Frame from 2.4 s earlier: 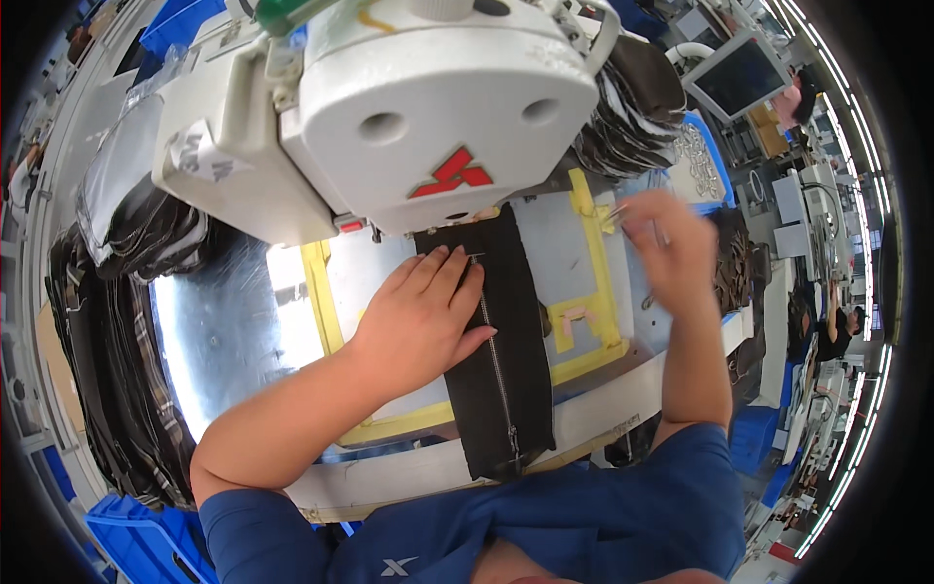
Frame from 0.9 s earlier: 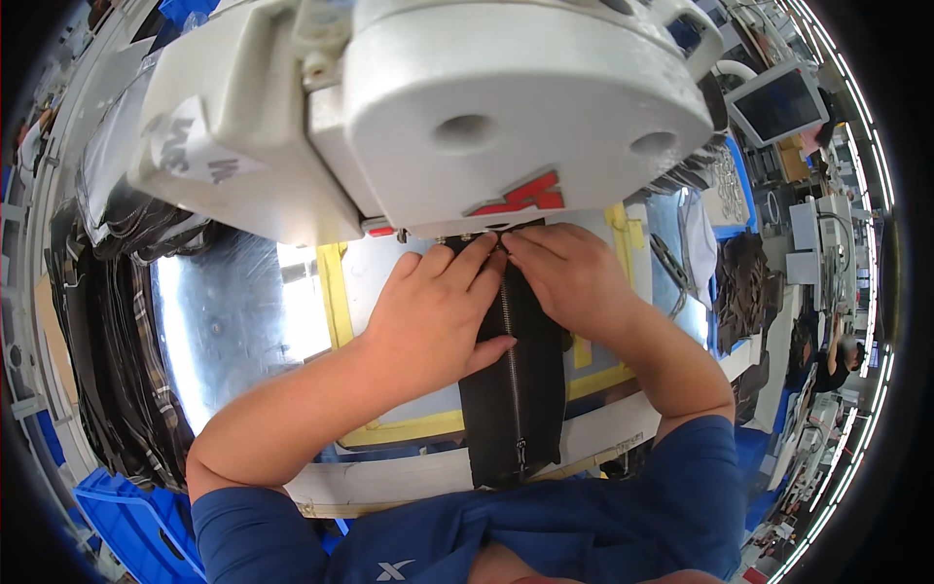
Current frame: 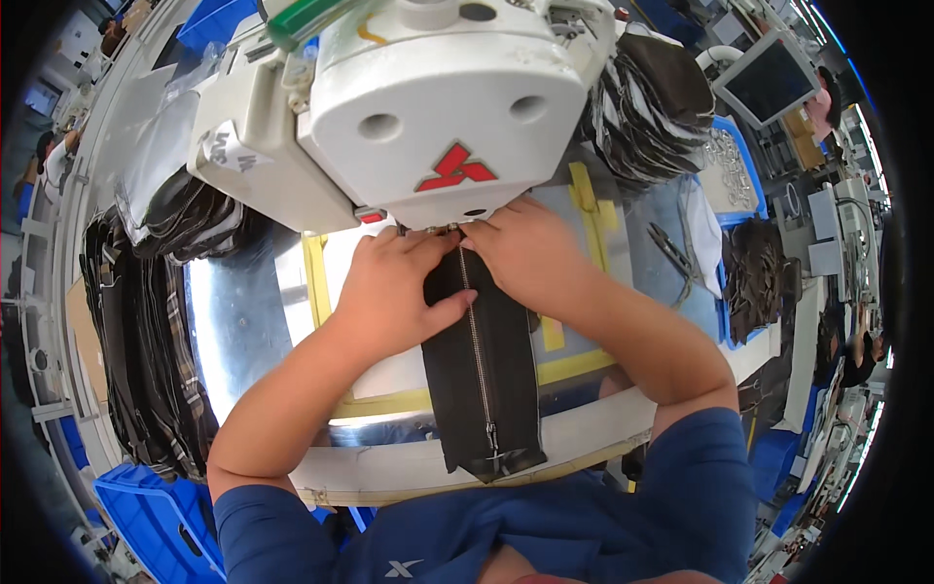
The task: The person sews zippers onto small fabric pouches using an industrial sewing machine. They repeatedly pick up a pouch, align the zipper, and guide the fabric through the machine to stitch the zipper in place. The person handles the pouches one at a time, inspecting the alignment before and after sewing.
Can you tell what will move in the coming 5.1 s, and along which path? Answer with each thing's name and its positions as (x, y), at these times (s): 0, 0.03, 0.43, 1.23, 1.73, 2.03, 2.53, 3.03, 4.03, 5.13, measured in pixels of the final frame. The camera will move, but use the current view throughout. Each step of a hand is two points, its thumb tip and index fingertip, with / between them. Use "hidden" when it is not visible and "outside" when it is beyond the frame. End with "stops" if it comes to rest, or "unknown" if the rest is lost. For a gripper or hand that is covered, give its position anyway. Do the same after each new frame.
left hand: (462, 299)/(451, 238) (462, 300)/(450, 240) (468, 309)/(454, 244) (467, 315)/(449, 240) (482, 353)/(447, 243) (483, 352)/(444, 241) (481, 347)/(437, 238) (482, 343)/(435, 233) (482, 349)/(442, 232) (350, 292)/(325, 239)
right hand: (487, 247)/(477, 227) (484, 247)/(473, 228) (484, 256)/(476, 241) (477, 270)/(475, 236) (460, 319)/(471, 240) (459, 314)/(471, 237) (461, 310)/(474, 233) (460, 305)/(471, 228) (460, 308)/(471, 229) (457, 301)/(475, 225)

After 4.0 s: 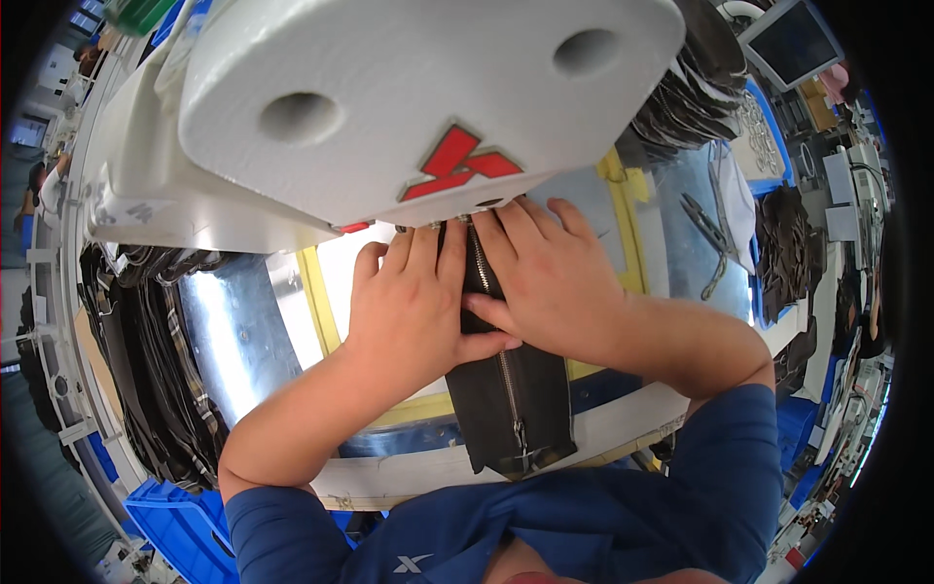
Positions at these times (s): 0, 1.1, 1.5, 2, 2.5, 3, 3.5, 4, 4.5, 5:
white-lined fabric pouch piece: (106, 190) (106, 190) (98, 210) (494, 335) (496, 329) (495, 340) stops
left hand: (505, 344)/(453, 216) (352, 296)/(318, 239) (112, 272)/(106, 272) (465, 296)/(448, 248) (443, 272)/(452, 257) (461, 284)/(460, 267) stops
right hand: (479, 300)/(486, 211) (475, 292)/(490, 205) (471, 297)/(477, 216) (513, 296)/(480, 254) (501, 271)/(499, 256) (502, 285)/(498, 272) (499, 281)/(492, 264) (499, 279)/(495, 266) stops

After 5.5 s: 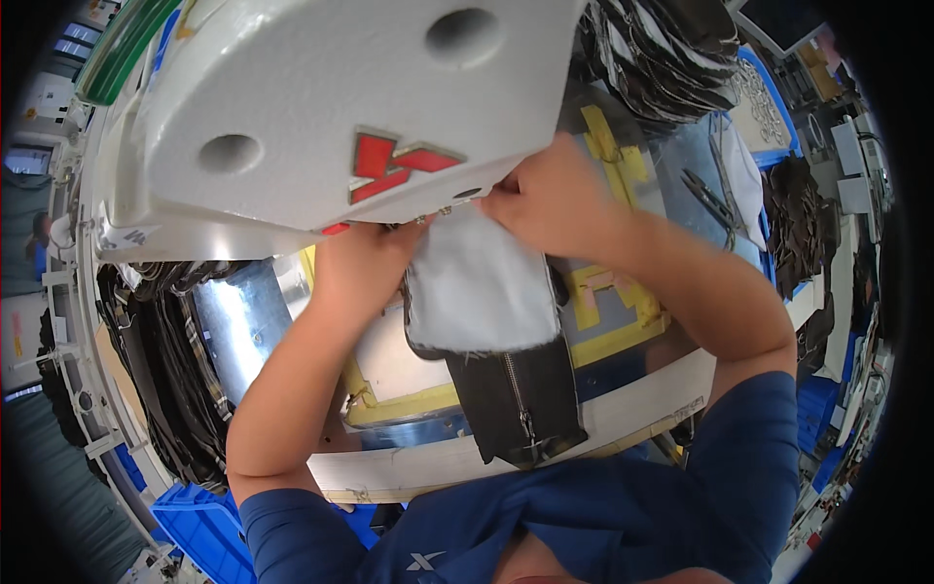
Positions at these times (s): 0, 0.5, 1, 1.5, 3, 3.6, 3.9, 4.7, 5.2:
black fabric panel with zipper: (502, 324) (502, 324) (502, 324) (502, 324) (502, 324) (502, 324) (502, 324) (476, 331) (469, 333)
white-lined fabric pouch piece: (479, 280) (466, 271) (461, 269) (467, 266) (474, 264) (489, 268) (479, 268) (459, 265) (450, 268)
left hand: (423, 219)/(409, 206) (405, 219)/(400, 196) (402, 215)/(392, 194) (411, 215)/(400, 192) (387, 257)/(373, 226) (489, 346)/(485, 260) (478, 342)/(486, 256) (463, 341)/(455, 261) (461, 349)/(456, 263)
right hand: (477, 198)/(494, 196) (487, 179)/(488, 180) (477, 178)/(485, 177) (489, 176)/(497, 170) (479, 177)/(489, 174) (489, 174)/(503, 172) (490, 175)/(486, 170) (482, 183)/(468, 172) (476, 182)/(465, 173)

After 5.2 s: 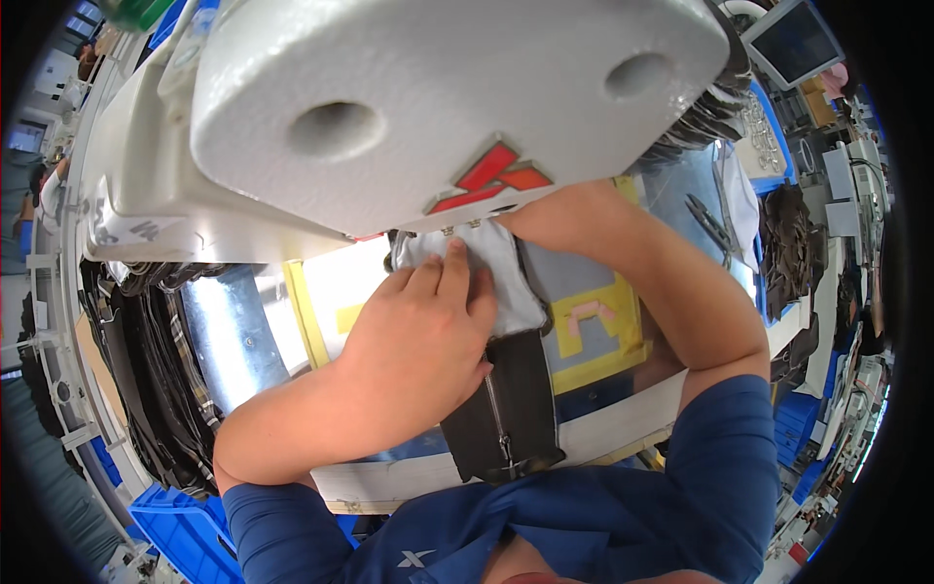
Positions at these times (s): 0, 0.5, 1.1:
white-lined fabric pouch piece: (470, 280) (486, 268) (476, 250)
left hand: (475, 363)/(477, 276) (483, 363)/(503, 278) (474, 337)/(500, 278)
right hand: (502, 194)/(489, 184) (510, 175)/(515, 173) (495, 187)/(501, 181)

